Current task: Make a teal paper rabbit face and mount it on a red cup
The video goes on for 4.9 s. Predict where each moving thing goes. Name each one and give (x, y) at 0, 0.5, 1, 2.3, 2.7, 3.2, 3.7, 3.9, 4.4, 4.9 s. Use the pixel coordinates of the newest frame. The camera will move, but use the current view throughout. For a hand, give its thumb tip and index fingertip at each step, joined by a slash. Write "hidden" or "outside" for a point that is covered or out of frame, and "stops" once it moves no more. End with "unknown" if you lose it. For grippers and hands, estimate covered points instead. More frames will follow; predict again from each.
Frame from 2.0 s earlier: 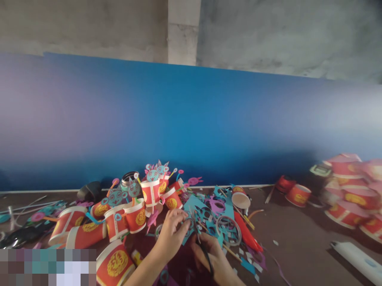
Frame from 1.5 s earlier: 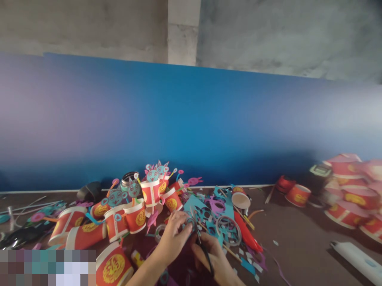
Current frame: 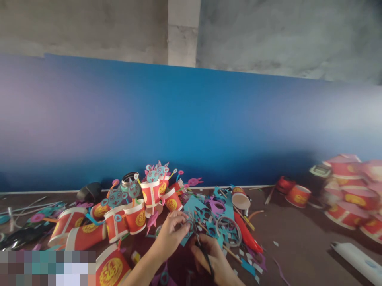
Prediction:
left hand: (189, 223)/(184, 233) (189, 222)/(184, 231) (188, 222)/(185, 230) (188, 223)/(186, 231) (190, 225)/(188, 230) (193, 222)/(193, 228) (192, 223)/(191, 230) (192, 223)/(191, 230) stops

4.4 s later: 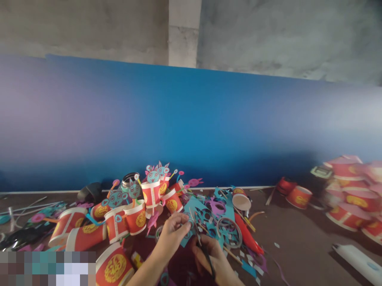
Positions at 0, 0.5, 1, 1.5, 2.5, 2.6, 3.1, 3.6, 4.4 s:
black-handled scissors: (201, 244) (200, 244) (200, 245) (200, 244) (198, 248) (197, 248) (207, 234) (208, 233) (214, 235)
small round teal paper cutout: (192, 225) (190, 225) (190, 224) (189, 224) (186, 228) (185, 228) (188, 261) (193, 272) (193, 272)
left hand: (193, 222)/(190, 230) (190, 223)/(189, 230) (189, 223)/(188, 230) (188, 224)/(187, 230) (186, 231)/(184, 235) (185, 232)/(184, 236) (187, 257)/(191, 262) unknown
right hand: (190, 246)/(192, 254) (190, 246)/(191, 254) (189, 247)/(191, 255) (190, 248)/(191, 256) (188, 254)/(191, 262) (188, 256)/(192, 264) (197, 237)/(200, 245) (198, 236)/(199, 229) (204, 237)/(205, 226)

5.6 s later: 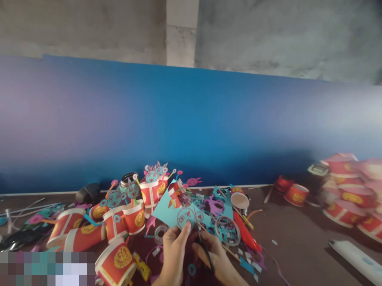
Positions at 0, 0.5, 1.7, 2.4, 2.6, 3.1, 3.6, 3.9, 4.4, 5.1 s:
black-handled scissors: (202, 241) (201, 240) (214, 234) (204, 245) (204, 243) (204, 242) (204, 242) (204, 241) (207, 241) (201, 242)
teal paper sheet with rabbit face drawing: (180, 213) (180, 213) (161, 198) (184, 212) stops
left hand: (190, 222)/(190, 228) (191, 223)/(192, 225) (173, 208)/(172, 211) (185, 218)/(186, 224) (189, 219)/(188, 221) (193, 226)/(194, 216) (192, 227)/(192, 219) (190, 230)/(188, 226) (188, 222)/(187, 222) (190, 223)/(187, 226)
right hand: (189, 248)/(190, 247) (188, 243)/(193, 249) (215, 242)/(208, 244) (202, 258)/(197, 260) (200, 254)/(197, 255) (197, 247)/(198, 253) (195, 247)/(198, 252) (194, 244)/(198, 250) (202, 246)/(199, 252) (190, 245)/(195, 253)

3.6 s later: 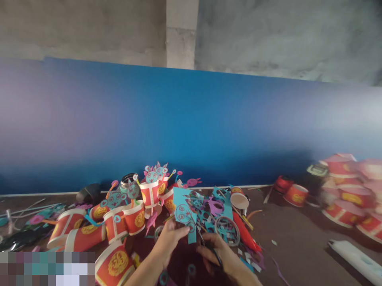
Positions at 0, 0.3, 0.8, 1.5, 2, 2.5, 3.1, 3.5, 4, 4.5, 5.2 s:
left hand: (192, 227)/(192, 219) (190, 231)/(188, 227) (188, 222)/(187, 222) (190, 224)/(187, 227) (190, 225)/(187, 226) (193, 223)/(189, 232) (193, 223)/(191, 234) stops

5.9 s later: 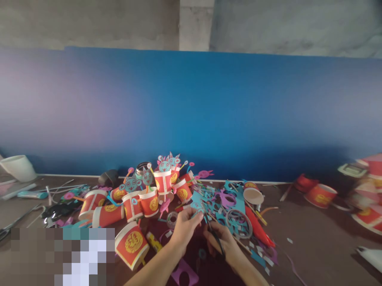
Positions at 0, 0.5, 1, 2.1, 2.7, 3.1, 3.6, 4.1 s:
left hand: (204, 213)/(200, 222) (206, 214)/(201, 223) (205, 213)/(201, 222) (206, 214)/(206, 216) (205, 213)/(204, 216) (205, 215)/(202, 219) (205, 215)/(202, 220) (204, 213)/(204, 215)

